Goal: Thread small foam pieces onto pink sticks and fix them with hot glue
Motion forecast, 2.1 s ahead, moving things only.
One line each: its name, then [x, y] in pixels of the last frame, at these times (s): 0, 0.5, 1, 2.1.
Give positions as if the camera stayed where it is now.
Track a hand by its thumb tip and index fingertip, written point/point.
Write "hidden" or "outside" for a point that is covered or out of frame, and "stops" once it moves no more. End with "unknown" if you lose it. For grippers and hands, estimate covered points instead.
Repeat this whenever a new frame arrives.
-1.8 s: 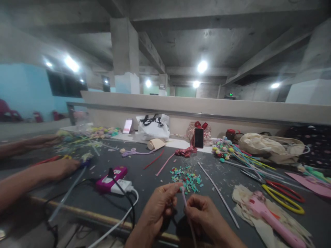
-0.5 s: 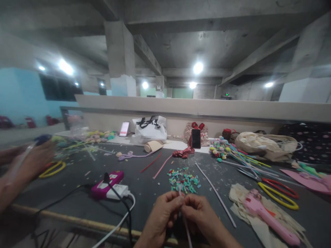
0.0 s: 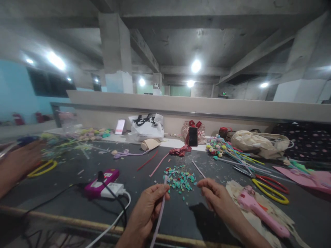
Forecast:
pale pink stick: [160, 213] [175, 215] [183, 215] [246, 225]
pink hot glue gun: [260, 210] [260, 210] [265, 208] [312, 189]
left hand: [169, 185]/[168, 197] [180, 194]/[181, 198] [190, 201]/[190, 207] [251, 194]/[245, 197]
right hand: [203, 190]/[199, 191] [238, 216]/[232, 213] [261, 210]/[260, 208] [305, 195]/[301, 197]

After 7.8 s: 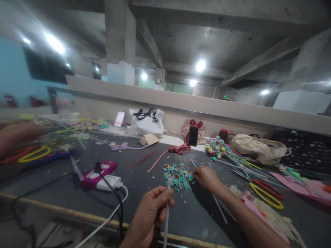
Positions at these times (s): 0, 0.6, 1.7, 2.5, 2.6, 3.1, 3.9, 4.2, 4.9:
pale pink stick: [167, 214] [168, 216] [169, 216] [170, 218] [170, 219] [171, 218] [181, 213] [184, 212] [186, 213]
left hand: [170, 189]/[171, 204] [172, 191]/[172, 206] [174, 192]/[173, 206] [175, 194]/[174, 208] [175, 194]/[174, 209] [175, 193]/[175, 207] [185, 184]/[185, 197] [186, 184]/[186, 194] [186, 184]/[186, 194]
right hand: [197, 176]/[194, 178] [196, 176]/[195, 181] [197, 181]/[191, 179] [196, 181]/[194, 184] [194, 188]/[193, 190] [194, 188]/[191, 189] [188, 183]/[192, 191] [186, 182]/[187, 189] [187, 182]/[189, 188]

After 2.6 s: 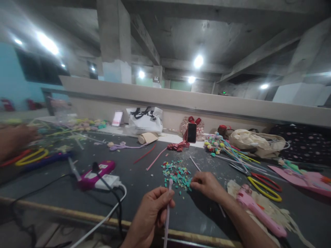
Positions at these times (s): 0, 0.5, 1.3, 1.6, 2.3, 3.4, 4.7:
pale pink stick: [168, 215] [169, 215] [179, 209] [182, 208] stops
left hand: [173, 190]/[172, 205] [173, 190]/[173, 204] [182, 181]/[183, 193] [184, 180]/[184, 190] [184, 180]/[184, 190] [181, 181]/[182, 193] [185, 187]/[184, 189]
right hand: [193, 184]/[192, 186] [193, 184]/[190, 185] [186, 180]/[191, 187] [184, 179]/[185, 185] [185, 179]/[187, 184] [186, 181]/[186, 183] [190, 182]/[189, 182]

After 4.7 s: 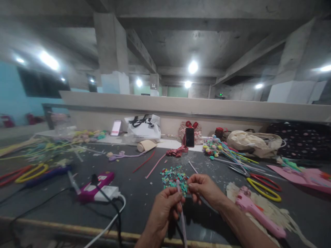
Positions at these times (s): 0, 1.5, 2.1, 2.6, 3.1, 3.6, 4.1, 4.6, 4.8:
pale pink stick: [183, 216] [182, 218] [182, 218] [179, 222] stops
left hand: [182, 193]/[182, 195] [182, 192]/[182, 202] [181, 191]/[182, 202] [186, 195]/[183, 202] [187, 199]/[184, 203] [187, 199]/[184, 203] stops

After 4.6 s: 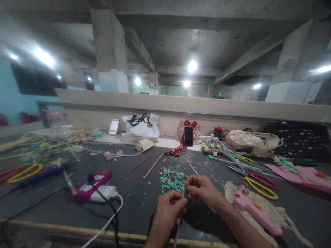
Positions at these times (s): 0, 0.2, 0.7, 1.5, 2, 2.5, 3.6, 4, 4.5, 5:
right hand: [188, 190]/[186, 190] [187, 188]/[185, 189] [188, 186]/[182, 185] [188, 198]/[182, 192] [187, 197]/[183, 194] [189, 184]/[181, 187] [186, 187]/[184, 189] [186, 187]/[185, 188] [185, 187]/[185, 192] [186, 185]/[187, 194]

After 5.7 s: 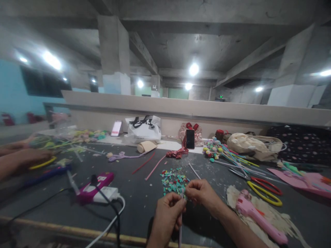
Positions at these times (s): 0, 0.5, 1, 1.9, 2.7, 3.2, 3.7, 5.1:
pale pink stick: [180, 223] [181, 222] [179, 217] [180, 220] [181, 219] [179, 221] [181, 222] [180, 214]
small teal foam piece: hidden hidden [180, 189] hidden hidden [185, 193] [188, 197] hidden
left hand: [186, 199]/[183, 206] [187, 200]/[184, 207] [182, 195]/[181, 205] [185, 196]/[182, 205] [185, 198]/[183, 207] [186, 201]/[183, 208] [189, 205]/[184, 212] [181, 190]/[179, 196]
right hand: [187, 193]/[188, 197] [186, 191]/[189, 199] [186, 186]/[188, 194] [186, 192]/[186, 196] [185, 189]/[186, 199] [188, 192]/[183, 188] [191, 200]/[184, 195] [179, 202]/[179, 202]

